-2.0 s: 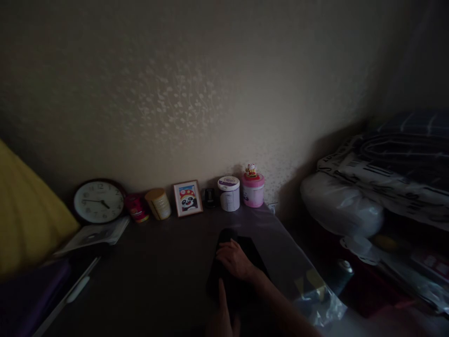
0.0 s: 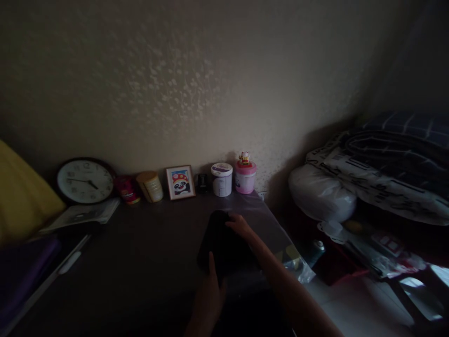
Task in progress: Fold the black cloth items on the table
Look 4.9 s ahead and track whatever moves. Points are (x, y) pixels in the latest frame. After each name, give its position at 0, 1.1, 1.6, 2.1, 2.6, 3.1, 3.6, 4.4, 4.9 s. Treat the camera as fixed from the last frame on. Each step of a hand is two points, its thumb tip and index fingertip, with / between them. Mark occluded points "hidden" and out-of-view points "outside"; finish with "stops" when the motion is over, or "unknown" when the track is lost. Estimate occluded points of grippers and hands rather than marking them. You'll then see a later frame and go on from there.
right hand: (227, 224)/(225, 221) (211, 239)/(207, 239) (213, 247)/(206, 245) (225, 214)/(223, 210) (234, 223)/(232, 224) (224, 226)/(222, 222) (224, 226)/(216, 224) (217, 245)/(216, 231) (212, 249)/(204, 238)

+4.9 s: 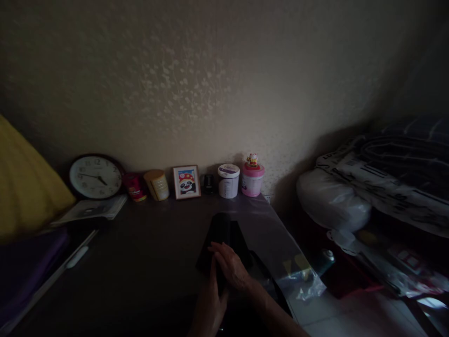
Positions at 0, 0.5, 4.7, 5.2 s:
black folding umbrella: (222, 250) (221, 249) (240, 245) (240, 243)
right hand: (218, 254)/(210, 242) (227, 220)/(225, 213) (240, 233)/(242, 226) (238, 231)/(242, 225)

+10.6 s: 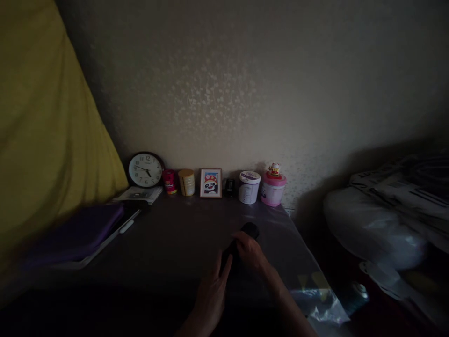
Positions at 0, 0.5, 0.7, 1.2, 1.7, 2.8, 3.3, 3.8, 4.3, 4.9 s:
black folding umbrella: (237, 251) (239, 249) (240, 249) (231, 247) (230, 245) (242, 223) (233, 227) (244, 238) (248, 248) (251, 248)
left hand: (215, 284)/(230, 256) (214, 282)/(228, 255) (213, 282)/(227, 255) (213, 266)/(211, 246) (203, 264)/(210, 238) (219, 257)/(213, 266) (225, 254)/(215, 265) (235, 271)/(235, 264) (232, 272)/(234, 260) (240, 276)/(238, 253)
right hand: (240, 244)/(230, 237) (250, 245)/(243, 240) (271, 249)/(267, 244) (273, 254)/(268, 250) (272, 255)/(268, 251) unknown

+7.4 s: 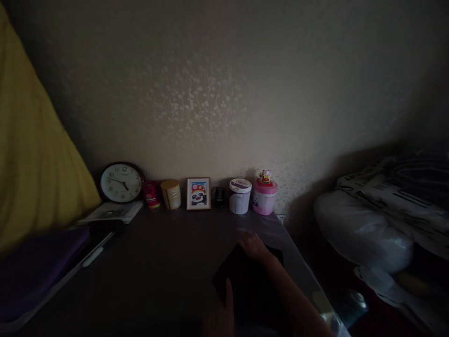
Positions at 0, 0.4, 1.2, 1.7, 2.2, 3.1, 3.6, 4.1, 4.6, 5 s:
black folding umbrella: (247, 280) (248, 277) (245, 274) stops
left hand: (219, 316)/(228, 282) (229, 323)/(227, 281) (234, 314)/(225, 281) (237, 307)/(228, 281) (234, 315)/(230, 287) (228, 312)/(237, 279) (224, 312)/(235, 278) (227, 316)/(236, 277) (229, 319)/(235, 278) (228, 316)/(234, 278)
right hand: (239, 241)/(238, 243) (264, 235)/(260, 233) (262, 273)/(261, 265) (227, 265)/(225, 254) (220, 272)/(218, 268) (231, 273)/(224, 277) (231, 241)/(231, 244) (274, 242)/(272, 240) (272, 276)/(272, 271) (249, 256)/(248, 248)

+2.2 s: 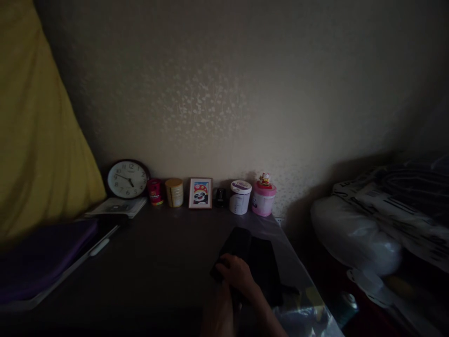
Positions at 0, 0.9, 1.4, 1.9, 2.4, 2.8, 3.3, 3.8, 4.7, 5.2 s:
black folding umbrella: (243, 267) (241, 264) (241, 269) (244, 267) (243, 266) (241, 266) (241, 264) (241, 263) (238, 260) (237, 258)
left hand: (233, 303)/(229, 279) (226, 302)/(235, 273) (223, 302)/(234, 272) (226, 304)/(235, 271) (228, 307)/(234, 271) (226, 305)/(232, 272) (228, 301)/(229, 279) (240, 296)/(242, 272) (233, 288)/(238, 269) (231, 286)/(235, 267)
right hand: (220, 265)/(219, 261) (231, 265)/(224, 270) (231, 238)/(231, 242) (271, 240)/(269, 238) (269, 271)/(269, 267) (248, 250)/(247, 244) (228, 253)/(229, 244) (223, 257)/(219, 256) (232, 236)/(228, 239) (234, 236)/(231, 234)

